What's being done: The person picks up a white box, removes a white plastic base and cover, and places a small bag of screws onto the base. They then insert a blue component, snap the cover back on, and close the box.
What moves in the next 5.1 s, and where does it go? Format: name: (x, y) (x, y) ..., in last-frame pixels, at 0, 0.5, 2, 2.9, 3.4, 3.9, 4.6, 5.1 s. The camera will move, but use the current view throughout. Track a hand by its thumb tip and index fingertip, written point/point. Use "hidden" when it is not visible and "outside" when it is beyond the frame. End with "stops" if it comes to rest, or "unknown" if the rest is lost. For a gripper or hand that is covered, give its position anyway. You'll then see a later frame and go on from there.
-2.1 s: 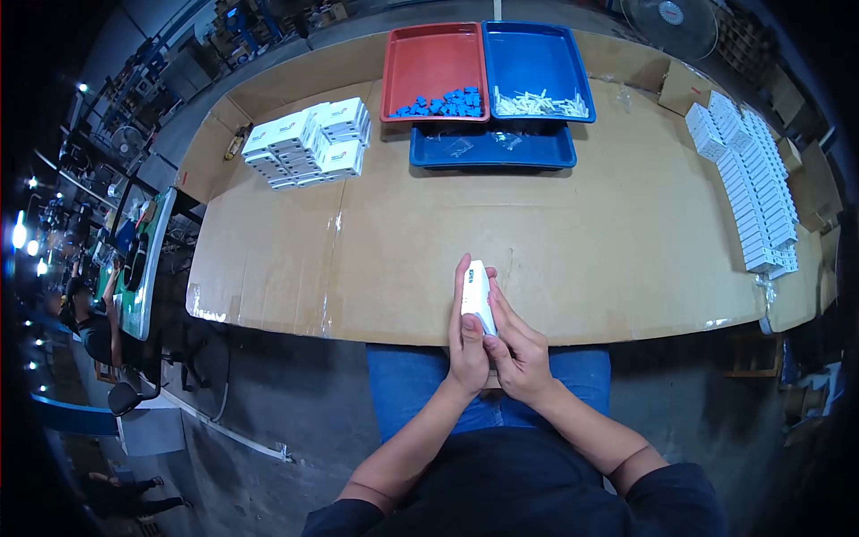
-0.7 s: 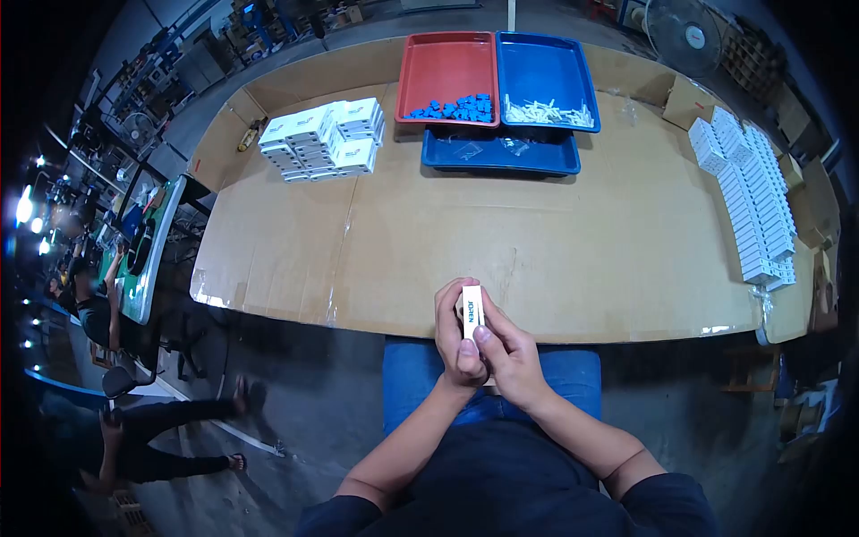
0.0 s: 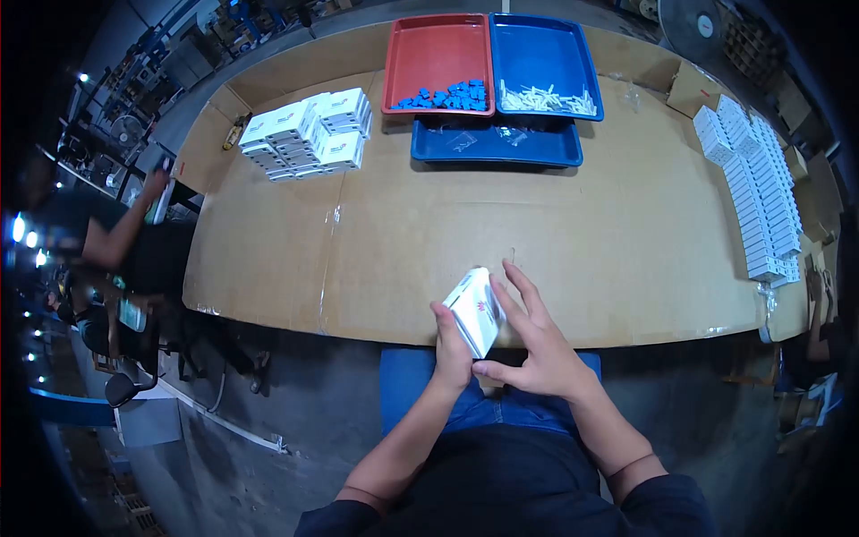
white plastic housing with molded interior: (468, 310) (477, 332) (471, 231) stops
flat white square cover plate: (478, 313) (495, 336) (526, 231) stops
small clear zip bag: (513, 136) (513, 136) (513, 136) (517, 133) (507, 244) (498, 267) (496, 275) (491, 273)
left hand: (428, 302)/(476, 279) (456, 285)/(506, 290) (487, 259)/(472, 230) (482, 257)/(468, 227) (497, 222)/(510, 224) (484, 251)/(485, 253) (482, 259)/(495, 260) (479, 261)/(484, 261)
right hand: (480, 358)/(495, 279) (479, 369)/(480, 295) (532, 197)/(530, 189) (523, 133)/(522, 137) (521, 245)/(518, 249) (511, 264)/(512, 265) (509, 278)/(506, 269) (508, 263)/(506, 256)

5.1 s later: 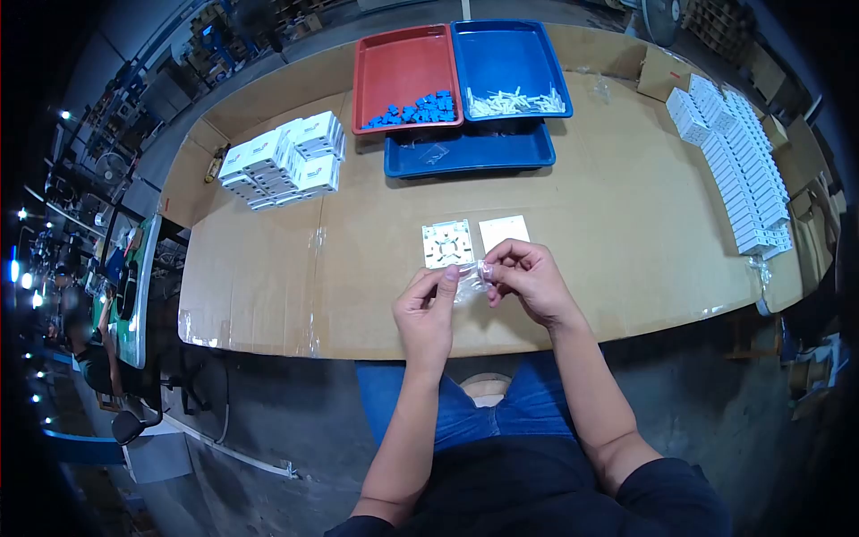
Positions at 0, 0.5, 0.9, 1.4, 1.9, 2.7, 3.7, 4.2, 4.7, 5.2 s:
small clear zip bag: (468, 282) (458, 282) (460, 287) (466, 292) (473, 331) (465, 298) (464, 292) (463, 294) (468, 297) (462, 311)
metal screw: hidden hidden hidden hidden hidden hidden hidden hidden (477, 277) (461, 296)
left hand: (455, 272)/(461, 271) (478, 300)/(464, 258) (481, 300)/(466, 268) (473, 295)/(474, 292) (473, 299)/(499, 315) (453, 278)/(484, 286) (450, 276)/(484, 277) (450, 280)/(484, 283) (450, 281)/(483, 285) (447, 283)/(477, 288)
right hand: (485, 270)/(483, 263) (478, 276)/(473, 270) (478, 279)/(474, 274) (492, 264)/(485, 263) (479, 296)/(459, 309) (544, 97)/(539, 96) (537, 102)/(534, 103) (539, 93)/(540, 96) (484, 275)/(480, 267) (471, 293)/(468, 289)

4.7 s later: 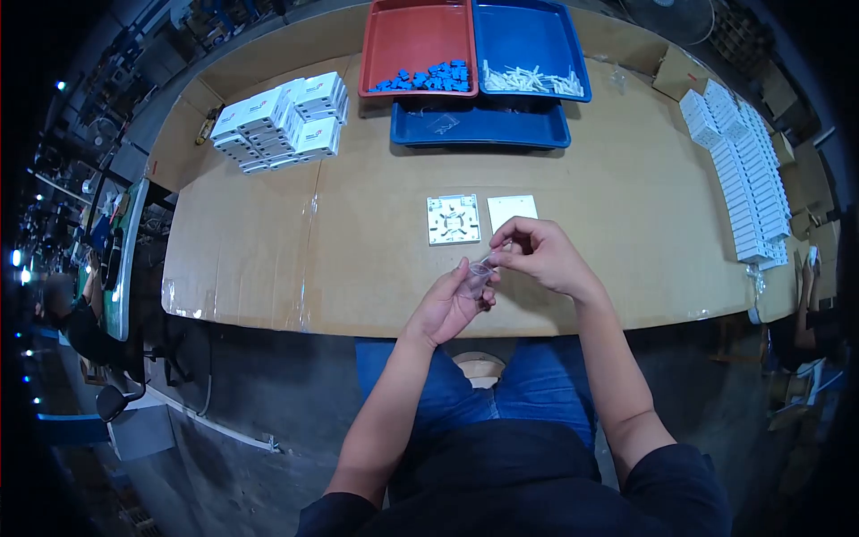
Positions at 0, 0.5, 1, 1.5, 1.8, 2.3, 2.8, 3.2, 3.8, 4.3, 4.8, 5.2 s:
small clear zip bag: (478, 277) (471, 287) (465, 300) (472, 278) (471, 276) (471, 272) (472, 274) (473, 277) (473, 280) (474, 280) (475, 284) (477, 290)
metal screw: (489, 256) (471, 275) hidden hidden hidden hidden hidden hidden hidden hidden hidden hidden
white plastic wall anchor: hidden hidden hidden hidden hidden hidden (566, 86) (520, 258) (502, 246) (485, 268) (477, 275) (476, 281)
right hand: (496, 254)/(493, 246) (482, 273)/(478, 269) (462, 289)/(470, 295) (550, 81)/(543, 78) (543, 71)/(532, 68) (548, 74)/(546, 70) (576, 92)/(568, 87) (532, 256)/(523, 255) (513, 237)/(502, 225) (497, 264)/(493, 257) (488, 273)/(487, 265) (481, 276)/(476, 279)

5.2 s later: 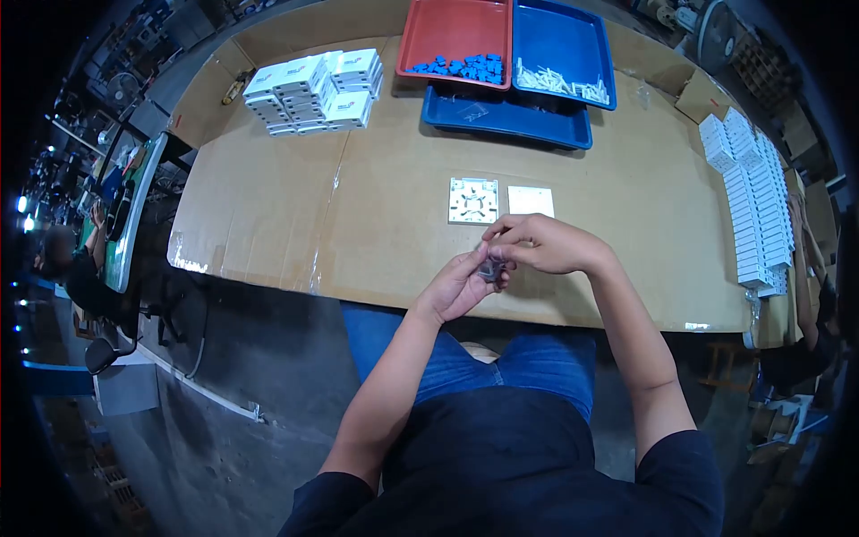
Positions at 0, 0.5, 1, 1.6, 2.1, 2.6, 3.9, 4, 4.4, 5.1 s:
right hand: (499, 252)/(493, 257) (489, 245)/(485, 255) (545, 176)/(537, 180) (588, 87)/(590, 82) (605, 74)/(599, 64) (580, 81)/(576, 75) (510, 255)/(506, 252) (508, 255)/(503, 252) (494, 248)/(487, 251) (596, 99)/(591, 96)

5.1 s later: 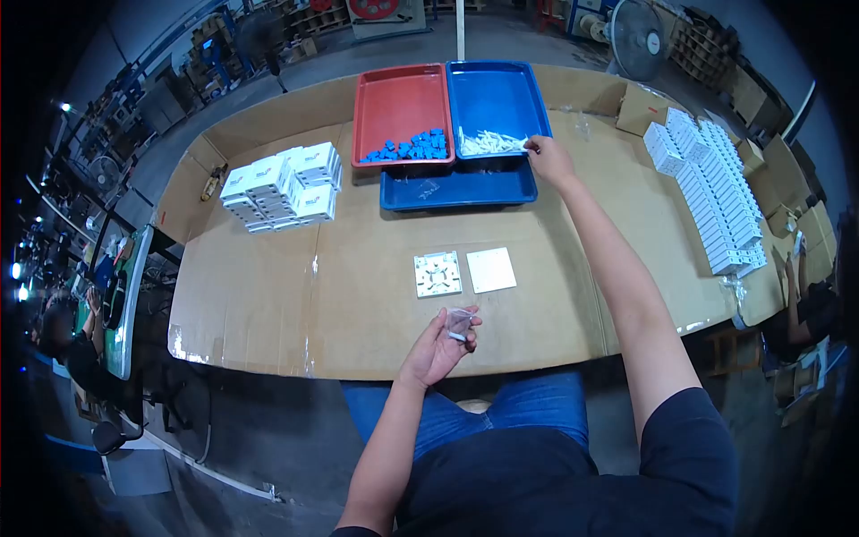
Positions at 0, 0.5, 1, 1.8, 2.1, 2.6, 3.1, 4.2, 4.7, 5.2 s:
small clear zip bag: (458, 325) (456, 316) (454, 321) (459, 322) (459, 327) (458, 333) (458, 326) (480, 304) (489, 328) (480, 344)
white plastic wall anchor: (456, 336) (457, 327) (455, 331) (457, 332) (457, 335) (457, 335) (457, 335) (480, 316) (484, 339) (477, 353)
white plastic wall anchor: hidden hidden (518, 134) (465, 304) (457, 319) hidden hidden hidden hidden hidden
metal screw: hidden hidden hidden hidden hidden hidden hidden (509, 263) (492, 314) (483, 335)
left hand: (443, 310)/(474, 309) (446, 313)/(472, 299) (436, 307)/(468, 303) (441, 308)/(468, 310) (442, 312)/(468, 313) (446, 315)/(471, 313) (446, 312)/(475, 309) (456, 288)/(491, 281) (468, 308)/(499, 313) (470, 319)/(495, 328)
right hand: (532, 150)/(528, 148) (508, 147)/(503, 142) (519, 132)/(518, 129) (472, 301)/(468, 295) (465, 315)/(461, 312) (461, 332)/(457, 331) (509, 193)/(503, 190) (528, 253)/(528, 243) (506, 307)/(504, 301) (497, 335)/(491, 329)

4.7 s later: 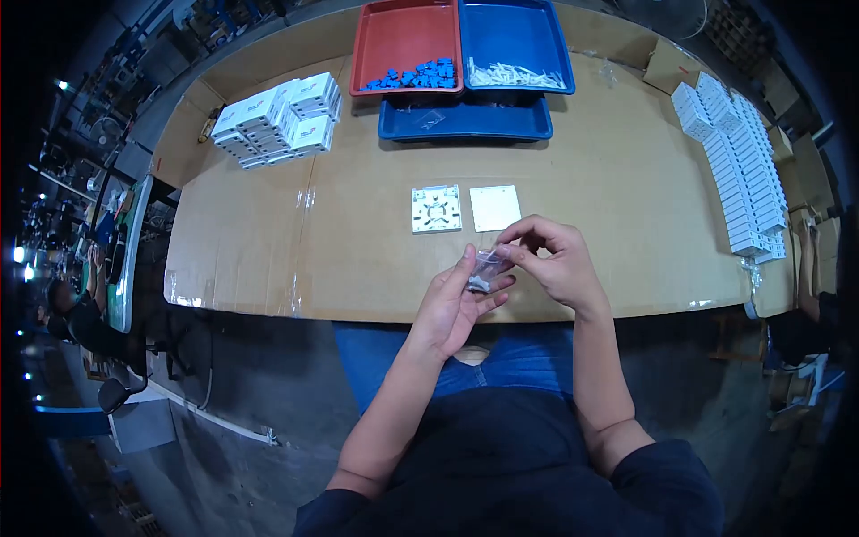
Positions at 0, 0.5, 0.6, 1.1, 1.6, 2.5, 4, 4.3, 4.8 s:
small clear zip bag: (486, 271) (475, 289) (475, 289) (481, 277) (473, 268) (474, 280) (479, 278) (478, 277) (474, 283)
white plastic wall anchor: (479, 283) (471, 299) (468, 299) hidden hidden hidden hidden hidden hidden
metal screw: (490, 255) (478, 278) hidden hidden hidden hidden hidden hidden hidden
left hand: (463, 247)/(499, 256) (466, 259)/(493, 272) (462, 255)/(493, 267) (474, 273)/(489, 277) (460, 266)/(460, 256) (472, 276)/(471, 266) (471, 273)/(469, 270) (467, 272)/(467, 265) (464, 274)/(465, 267)
right hand: (506, 249)/(505, 241) (494, 280)/(488, 273) (493, 287)/(487, 277) (486, 261)/(489, 241) (486, 266)/(487, 249) (487, 270)/(483, 264) (491, 268)/(492, 264) (485, 269)/(487, 262) (480, 273)/(482, 269)

